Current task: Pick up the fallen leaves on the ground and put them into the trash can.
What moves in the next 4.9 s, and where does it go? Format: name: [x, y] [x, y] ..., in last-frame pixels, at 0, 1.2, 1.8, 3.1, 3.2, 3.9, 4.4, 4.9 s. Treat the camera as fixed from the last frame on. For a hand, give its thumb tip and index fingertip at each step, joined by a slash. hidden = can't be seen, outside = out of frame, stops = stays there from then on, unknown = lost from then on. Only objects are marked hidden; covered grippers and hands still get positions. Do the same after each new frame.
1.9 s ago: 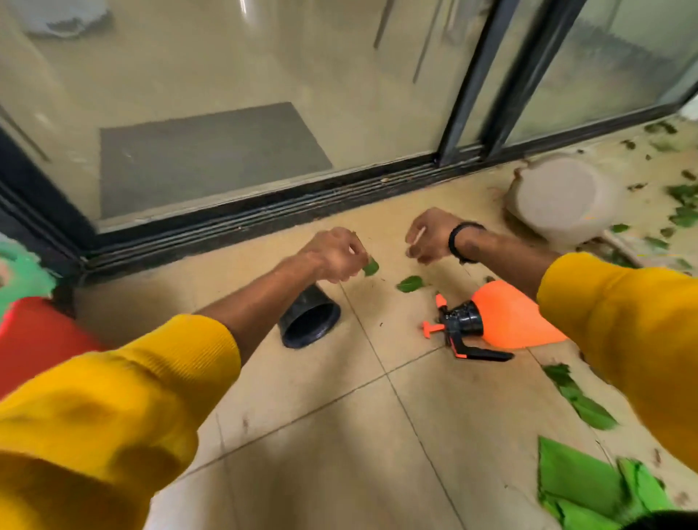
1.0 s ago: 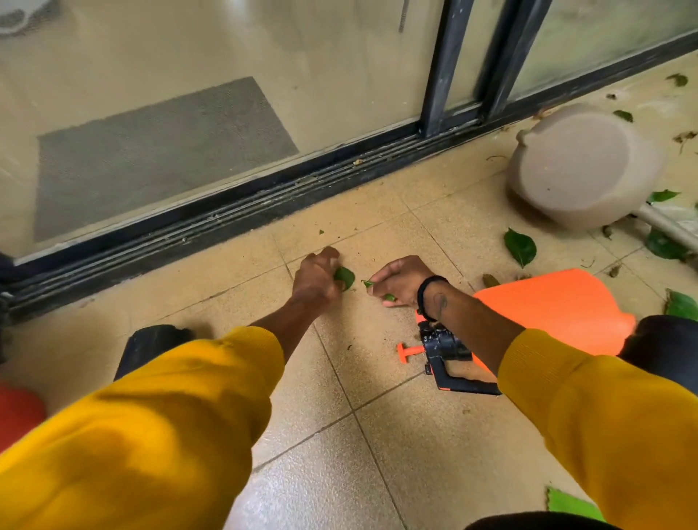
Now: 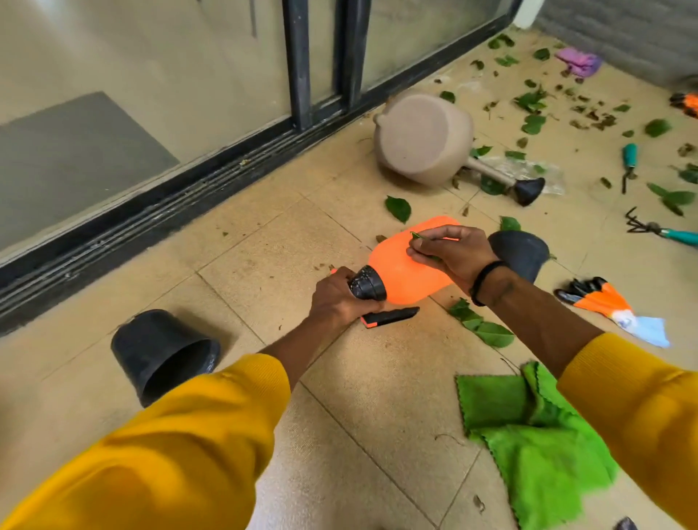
orange spray bottle: [406, 268] [216, 257] stops
handful of green leaves: [417, 236] [348, 309] [415, 341] [355, 315] [360, 326] [326, 317] [315, 331] [305, 335]
left hand: [382, 304]/[355, 281] [265, 307]/[275, 317] [411, 323]/[427, 322] [363, 299]/[373, 297] [358, 296]/[369, 292] [320, 293]/[335, 284] [310, 306]/[325, 300] [300, 309]/[317, 302]
right hand: [417, 249]/[420, 243] [335, 321]/[336, 317] [478, 321]/[502, 315] [346, 322]/[347, 285] [348, 288]/[355, 256] [364, 250]/[382, 235] [401, 257]/[424, 251] [362, 297]/[364, 265]

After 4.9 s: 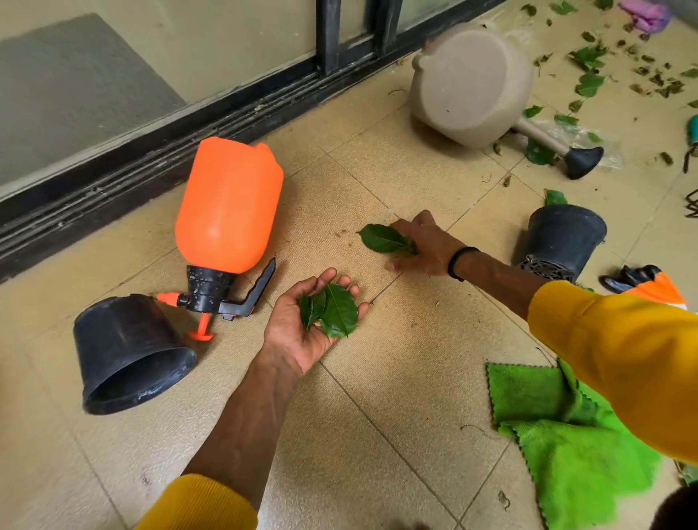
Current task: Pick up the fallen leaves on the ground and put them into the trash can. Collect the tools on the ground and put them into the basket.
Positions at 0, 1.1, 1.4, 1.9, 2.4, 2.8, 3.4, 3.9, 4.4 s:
handful of green leaves: [329, 309] [301, 313] [283, 316] hidden hidden hidden hidden hidden hidden
left hand: [322, 279]/[342, 273] [296, 285]/[313, 276] [279, 288]/[296, 280] outside unknown
right hand: [389, 270]/[391, 234] [360, 260]/[374, 238] [379, 250]/[383, 248] outside unknown

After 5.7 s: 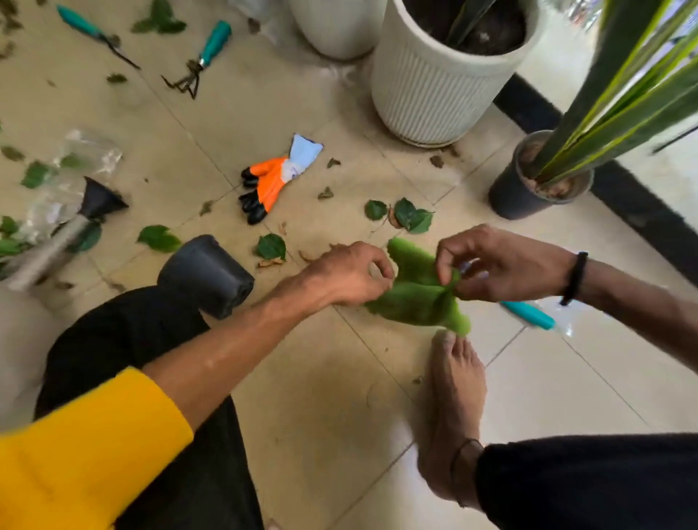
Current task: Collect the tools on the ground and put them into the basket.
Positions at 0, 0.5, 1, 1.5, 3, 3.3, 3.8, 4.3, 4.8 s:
green cloth: [418, 293] [457, 343] [358, 310] stops
handful of green and dry leaves: [405, 215] [405, 215] [383, 208] [363, 210] [250, 299] [235, 307] [240, 318] [263, 287] [264, 293]
left hand: [392, 284]/[394, 279] [305, 255]/[316, 256] [278, 242]/[289, 237] [298, 245]/[307, 242] [236, 277]/[240, 278] [221, 287]/[222, 289] [224, 301]/[227, 298] [244, 269]/[251, 256] [248, 275]/[254, 267]
right hand: [461, 293]/[452, 289] [476, 325]/[448, 314] [369, 216]/[409, 194] [362, 213]/[365, 210] [316, 194]/[323, 183] [250, 248]/[265, 233] [293, 258]/[288, 259] [243, 269]/[240, 267] [322, 201]/[323, 189]

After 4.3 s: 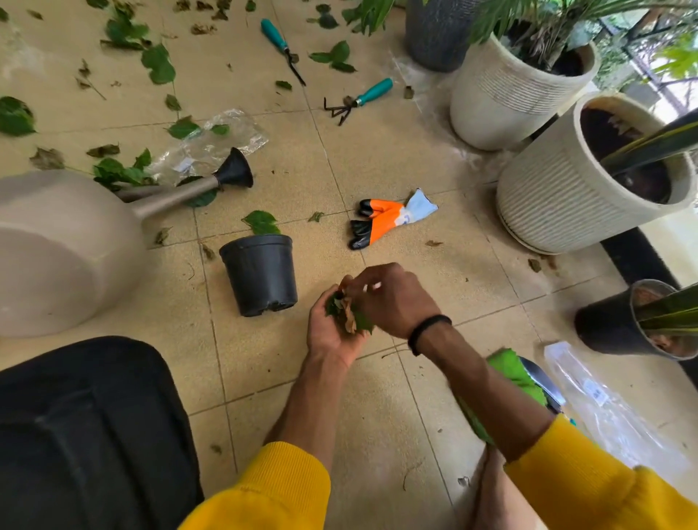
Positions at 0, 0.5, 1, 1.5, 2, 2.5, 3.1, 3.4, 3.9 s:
handful of green and dry leaves: [347, 313] [350, 316] [355, 312] [411, 310] [469, 284] [417, 286] [343, 220] [160, 91] [23, 232]
left hand: [343, 288]/[357, 279] [343, 295]/[355, 291] [345, 293]/[356, 287] [404, 286]/[422, 281] [457, 265]/[473, 263] [405, 269]/[418, 264] [339, 191]/[351, 179] [173, 66]/[182, 37] [47, 205]/[68, 178]
right hand: [357, 289]/[352, 286] [427, 256]/[427, 245] [414, 310]/[405, 301] [431, 291]/[425, 288] [535, 266]/[555, 263] [487, 264]/[489, 264] [352, 192]/[351, 199] outside/[298, 16] [260, 272]/[273, 241]

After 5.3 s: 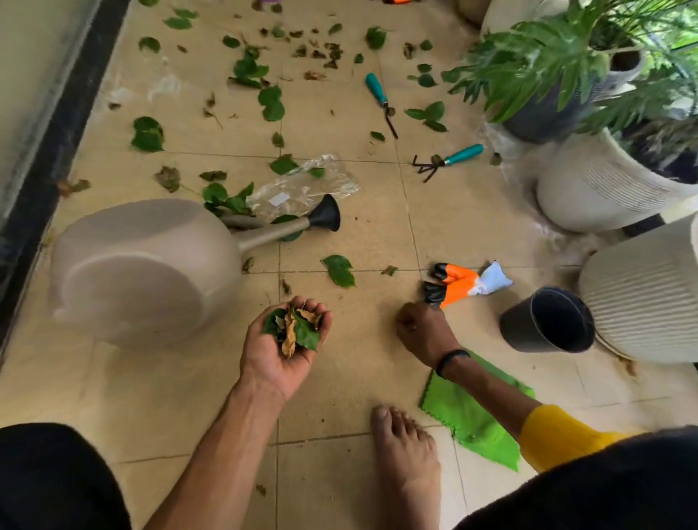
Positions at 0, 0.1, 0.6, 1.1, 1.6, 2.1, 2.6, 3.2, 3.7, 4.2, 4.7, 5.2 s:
handful of green and dry leaves: [292, 329] [282, 335] [246, 353] [236, 357] [204, 383] [233, 387] [274, 350] hidden hidden hidden hidden hidden
left hand: [291, 306]/[307, 297] [279, 313]/[293, 304] [235, 333]/[247, 323] [219, 339]/[233, 328] [189, 360]/[199, 351] [211, 370]/[222, 364] [221, 332]/[226, 315] unknown
right hand: [405, 320]/[400, 321] [394, 292]/[384, 291] [297, 278]/[329, 256] [293, 281]/[292, 280] [242, 278]/[244, 264] [284, 327]/[279, 325] [242, 367]/[223, 354] unknown

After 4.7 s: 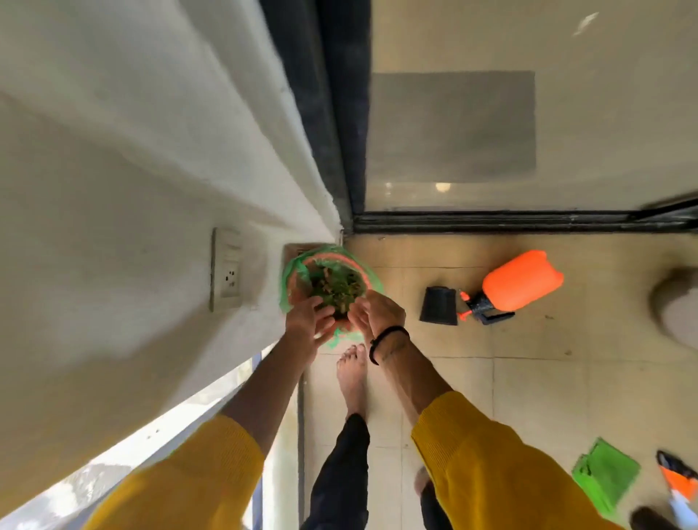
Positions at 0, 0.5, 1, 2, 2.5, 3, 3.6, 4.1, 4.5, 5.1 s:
beige watering can: [678, 308] [678, 308] [678, 308] [678, 308] outside outside stops
green leaf with dry scraps: hidden hidden hidden hidden [659, 353] [659, 353] [659, 353] [659, 353] [661, 353] [690, 351]
left hand: [317, 304]/[325, 302] outside outside outside unknown
right hand: [361, 302]/[361, 296] outside outside outside outside outside outside outside [687, 360]/[697, 348] outside

